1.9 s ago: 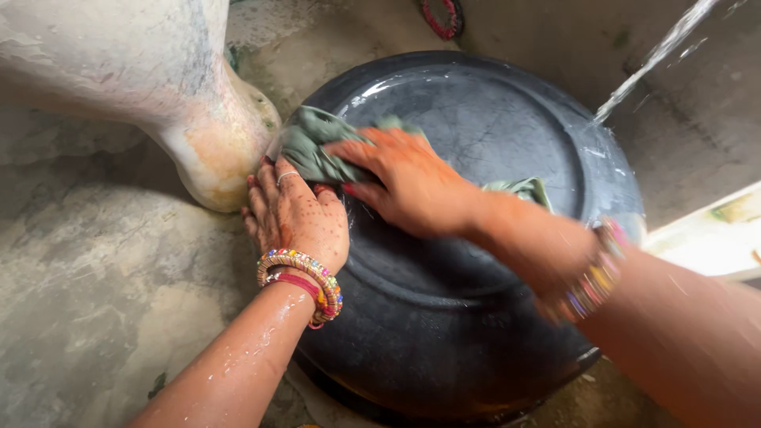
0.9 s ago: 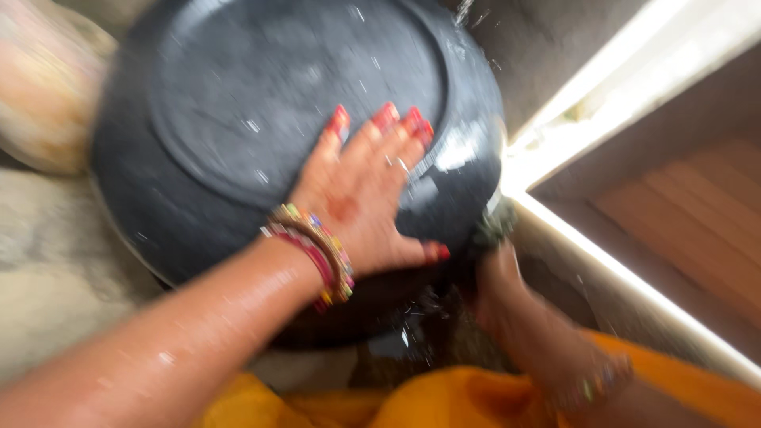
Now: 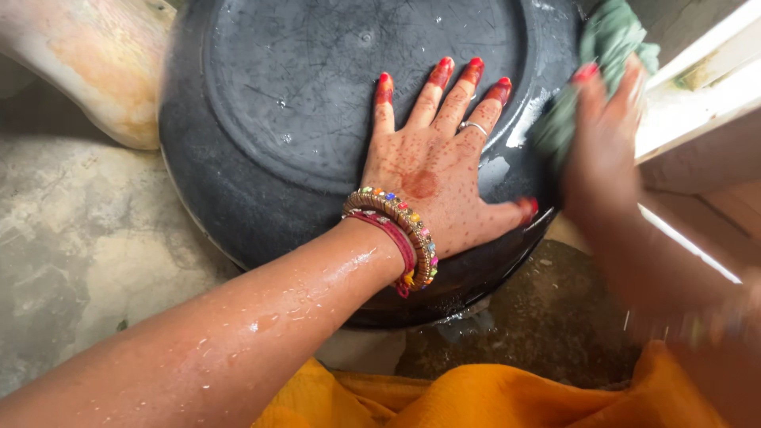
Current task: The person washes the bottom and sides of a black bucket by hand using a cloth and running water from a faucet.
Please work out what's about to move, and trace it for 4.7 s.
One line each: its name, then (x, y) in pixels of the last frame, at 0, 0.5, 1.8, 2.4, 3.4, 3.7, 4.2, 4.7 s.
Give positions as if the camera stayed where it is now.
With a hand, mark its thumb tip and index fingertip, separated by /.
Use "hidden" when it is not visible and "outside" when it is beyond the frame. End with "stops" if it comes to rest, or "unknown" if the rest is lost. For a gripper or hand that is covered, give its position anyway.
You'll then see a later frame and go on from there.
black plastic bucket: (369, 119) (364, 123) (383, 148) (401, 114) (387, 131) (381, 131) (391, 132) (371, 135)
green cloth: (598, 74) outside (570, 76) outside (584, 3) outside (532, 119) outside
left hand: (517, 214)/(495, 83) (390, 150)/(417, 93) (231, 56)/(138, 101) (271, 117)/(148, 151) (238, 58)/(131, 79) (267, 140)/(142, 189) (292, 144)/(213, 69) (435, 153)/(415, 75)
right hand: (590, 78)/(609, 60) outside (519, 134)/(600, 50) (529, 26)/outside (538, 72)/outside outside (505, 173)/(549, 136) outside

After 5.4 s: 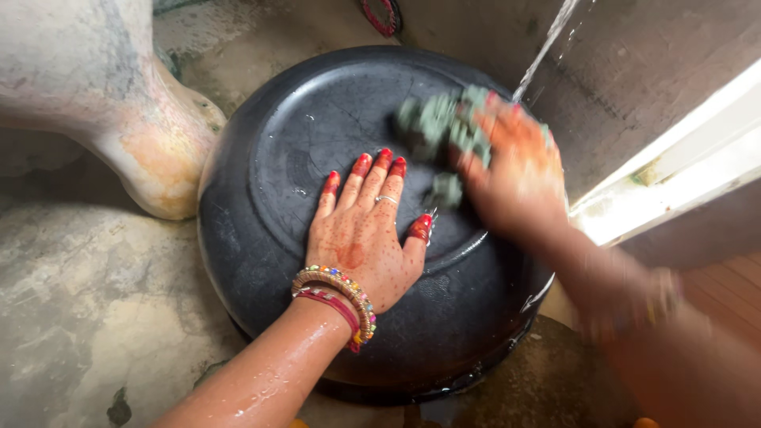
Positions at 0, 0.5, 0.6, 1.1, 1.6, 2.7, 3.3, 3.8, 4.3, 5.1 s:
green cloth: (449, 131) (571, 200) (572, 240) (463, 116) (396, 240) (436, 281) (494, 59) (418, 221) (355, 50) (506, 235)
left hand: (423, 219)/(394, 155) (425, 215)/(397, 153) (430, 213)/(401, 149) (366, 184)/(346, 136) (331, 183)/(287, 132) (351, 173)/(312, 144) (364, 199)/(321, 153) (343, 207)/(337, 177) (242, 179)/(213, 155) (400, 213)/(387, 177)
right hand: (456, 154)/(468, 108) (592, 197)/(551, 212) (586, 253)/(553, 257) (458, 119)/(489, 79) (410, 291)/(389, 244) (465, 325)/(431, 292) (509, 53)/(513, 80) (451, 262)/(457, 224) (320, 47)/(350, 11) (538, 238)/(523, 248)

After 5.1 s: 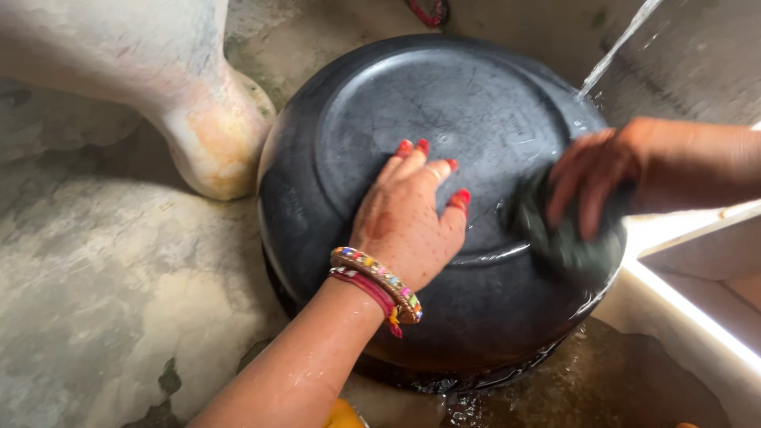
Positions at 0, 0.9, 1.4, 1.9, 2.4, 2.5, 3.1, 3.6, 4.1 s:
black plastic bucket: (440, 208) (430, 189) (436, 192) (445, 185) (444, 195) (445, 204) (534, 172) stops
green cloth: (565, 224) (614, 198) (612, 227) (565, 105) (529, 165) (522, 205) outside outside outside
left hand: (461, 196)/(447, 162) (501, 186)/(477, 126) (505, 187)/(480, 126) (496, 176)/(460, 113) (491, 133)/(443, 77) (490, 142)/(464, 111) unknown
right hand: (598, 227)/(583, 236) (605, 231)/(579, 227) (586, 163)/(563, 174) (549, 76)/(551, 86) (534, 209)/(507, 181) (540, 243)/(512, 219) outside unknown

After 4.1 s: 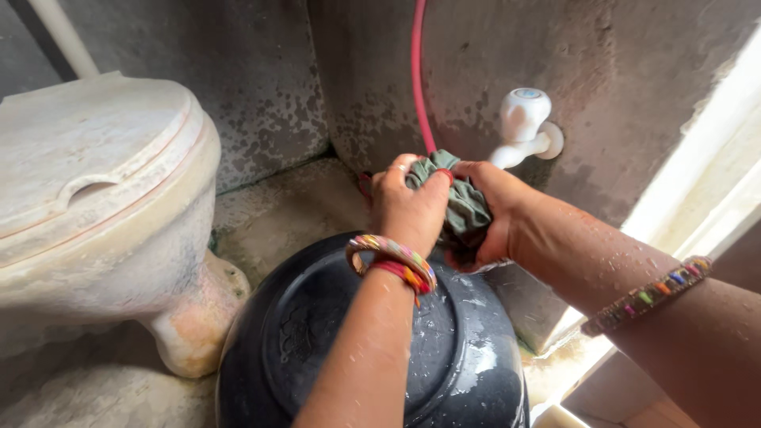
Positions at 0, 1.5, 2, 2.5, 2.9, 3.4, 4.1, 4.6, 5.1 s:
black plastic bucket: (375, 351) (391, 349) (379, 344) stops
green cloth: (452, 200) (374, 214) (490, 251) (522, 334) (441, 228) (540, 344) (454, 240) (507, 414) (468, 305)
left hand: (446, 169)/(420, 157) (380, 218)/(353, 213) (497, 279)/(489, 253) (510, 337)/(515, 321) (453, 243)/(435, 227) (539, 338)/(523, 321) (467, 261)/(459, 251) (472, 406)/(501, 398) (448, 388)/(444, 267)
right hand: (447, 170)/(429, 194) (436, 286)/(456, 243) (498, 292)/(505, 281) (482, 264)/(465, 256) (464, 243)/(458, 240) (487, 246)/(471, 252) (473, 243)/(469, 235) (493, 296)/(485, 285) (465, 357)/(470, 282)

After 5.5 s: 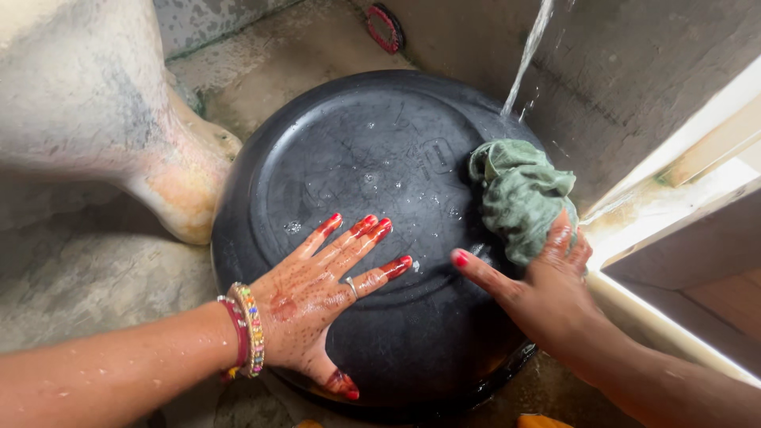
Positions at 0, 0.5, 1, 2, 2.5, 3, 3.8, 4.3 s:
black plastic bucket: (386, 238) (373, 240) (359, 223) (368, 232) (371, 232) (370, 231) (369, 235) (384, 230)
green cloth: (523, 196) (512, 187) (489, 143) (465, 126) (477, 126) (463, 138) (485, 206) (475, 130)
left hand: (348, 393)/(406, 257) (360, 394)/(400, 263) (421, 357)/(409, 231) (444, 179)/(423, 131) (450, 165)/(420, 116) (420, 168)/(409, 116) (424, 151)/(408, 111) (404, 266)/(404, 171)
right hand: (465, 268)/(566, 215) (443, 251)/(563, 207) (459, 204)/(487, 136) (449, 167)/(468, 124) (485, 151)/(499, 128) (439, 156)/(463, 123) (440, 252)/(460, 195) (451, 151)/(504, 107)

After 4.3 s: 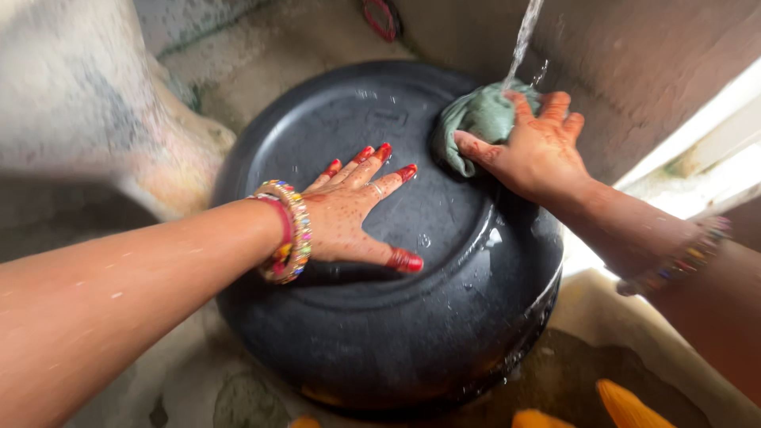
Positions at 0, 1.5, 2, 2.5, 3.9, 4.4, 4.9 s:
black plastic bucket: (388, 232) (383, 242) (395, 231) (379, 245) (379, 239) (370, 236) (366, 230)
green cloth: (482, 121) (511, 160) (455, 82) (501, 201) (556, 138) (545, 163) (503, 193)
left hand: (411, 272)/(407, 168) (363, 103)/(294, 85) (293, 112)/(230, 146) (461, 159)/(436, 118) (444, 142)/(413, 109) (436, 137)/(407, 106) (422, 132)/(408, 100)
right hand: (457, 144)/(512, 95) (472, 195)/(548, 156) (448, 117)/(457, 87) (483, 280)/(517, 231) (567, 120)/(561, 160) (546, 153)/(537, 155) (476, 243)/(481, 208)

